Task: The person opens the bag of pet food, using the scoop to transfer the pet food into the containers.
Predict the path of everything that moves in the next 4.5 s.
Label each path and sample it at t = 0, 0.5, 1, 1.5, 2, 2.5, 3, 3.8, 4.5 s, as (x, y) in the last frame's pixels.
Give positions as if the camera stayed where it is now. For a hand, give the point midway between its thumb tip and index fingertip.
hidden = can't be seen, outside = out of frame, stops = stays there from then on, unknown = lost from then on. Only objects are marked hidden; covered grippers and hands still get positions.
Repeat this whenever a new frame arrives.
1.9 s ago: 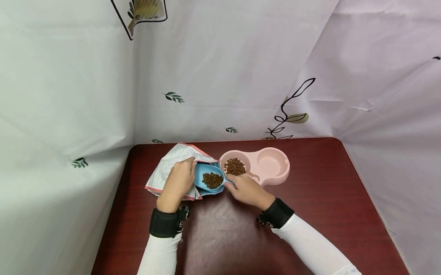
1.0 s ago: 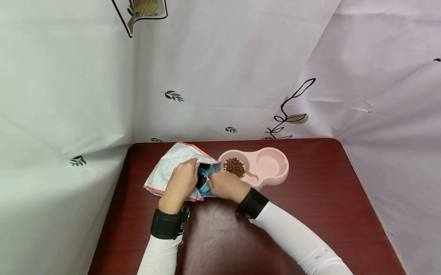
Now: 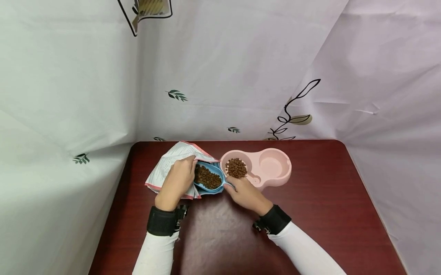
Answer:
light blue plastic scoop: (212, 177) (213, 178) (244, 176) (286, 170) (296, 171) (293, 165) (293, 161) (302, 151) (303, 165)
right hand: (226, 188) (230, 189) (263, 187) (305, 185) (316, 180) (311, 170) (311, 167) (320, 165) (307, 179)

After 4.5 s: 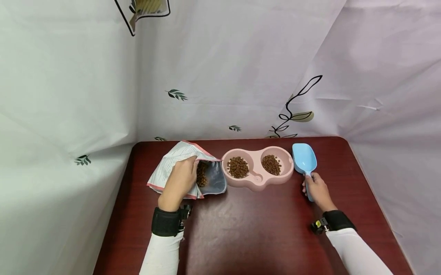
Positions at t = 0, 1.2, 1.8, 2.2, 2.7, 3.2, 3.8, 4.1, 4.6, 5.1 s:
light blue plastic scoop: (305, 163) (305, 164) (314, 168) stops
red and white pet food bag: (185, 171) (185, 171) (186, 172) (188, 174) (197, 183) stops
left hand: (198, 159) (198, 159) (200, 163) (201, 171) (211, 181) (215, 184) (209, 206) (206, 205) stops
right hand: (310, 177) (313, 182) (320, 181) (275, 182) (236, 178) (233, 177) (231, 175) (230, 174) (229, 176) (231, 187)

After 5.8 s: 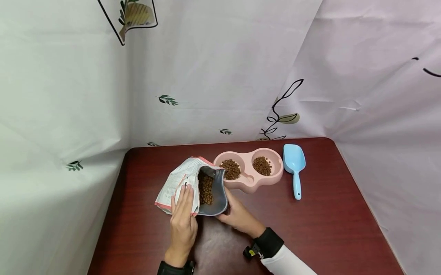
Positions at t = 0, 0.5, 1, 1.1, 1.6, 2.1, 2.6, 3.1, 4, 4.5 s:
red and white pet food bag: (190, 187) (189, 188) (197, 196) (201, 199) (197, 200) (195, 197) (197, 196) (208, 196) (218, 191) (217, 189)
left hand: (190, 200) (190, 199) (184, 199) (182, 200) (173, 190) (169, 187) (174, 190) (180, 179) (192, 162) (190, 160)
right hand: (216, 198) (212, 200) (216, 204) (216, 206) (211, 200) (200, 168) (219, 179) (238, 188) (250, 180) (250, 164)

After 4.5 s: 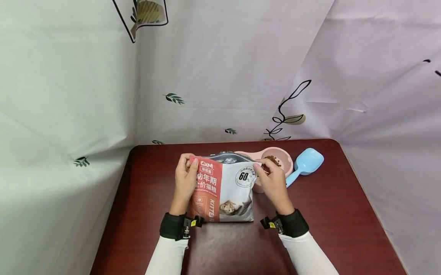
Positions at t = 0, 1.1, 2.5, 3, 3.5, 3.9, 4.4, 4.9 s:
left hand: (196, 159) (198, 159) (202, 161) (208, 163) (208, 166) (211, 167) (217, 168) (216, 169)
right hand: (256, 164) (255, 161) (248, 162) (248, 161) (243, 164) stops

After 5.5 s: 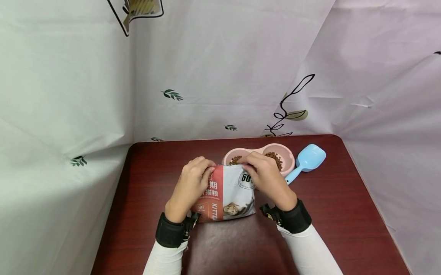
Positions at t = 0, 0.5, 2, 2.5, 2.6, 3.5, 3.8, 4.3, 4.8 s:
red and white pet food bag: (223, 192) (223, 192) (222, 193) (222, 194) (222, 194) (223, 196) (224, 201) (224, 203) (209, 197)
left hand: (216, 168) (216, 168) (215, 170) (216, 170) (216, 171) (209, 174) (210, 182) (211, 188) (193, 184)
right hand: (241, 165) (237, 167) (223, 169) (220, 169) (219, 170) (248, 176) (250, 185) (249, 187) (232, 184)

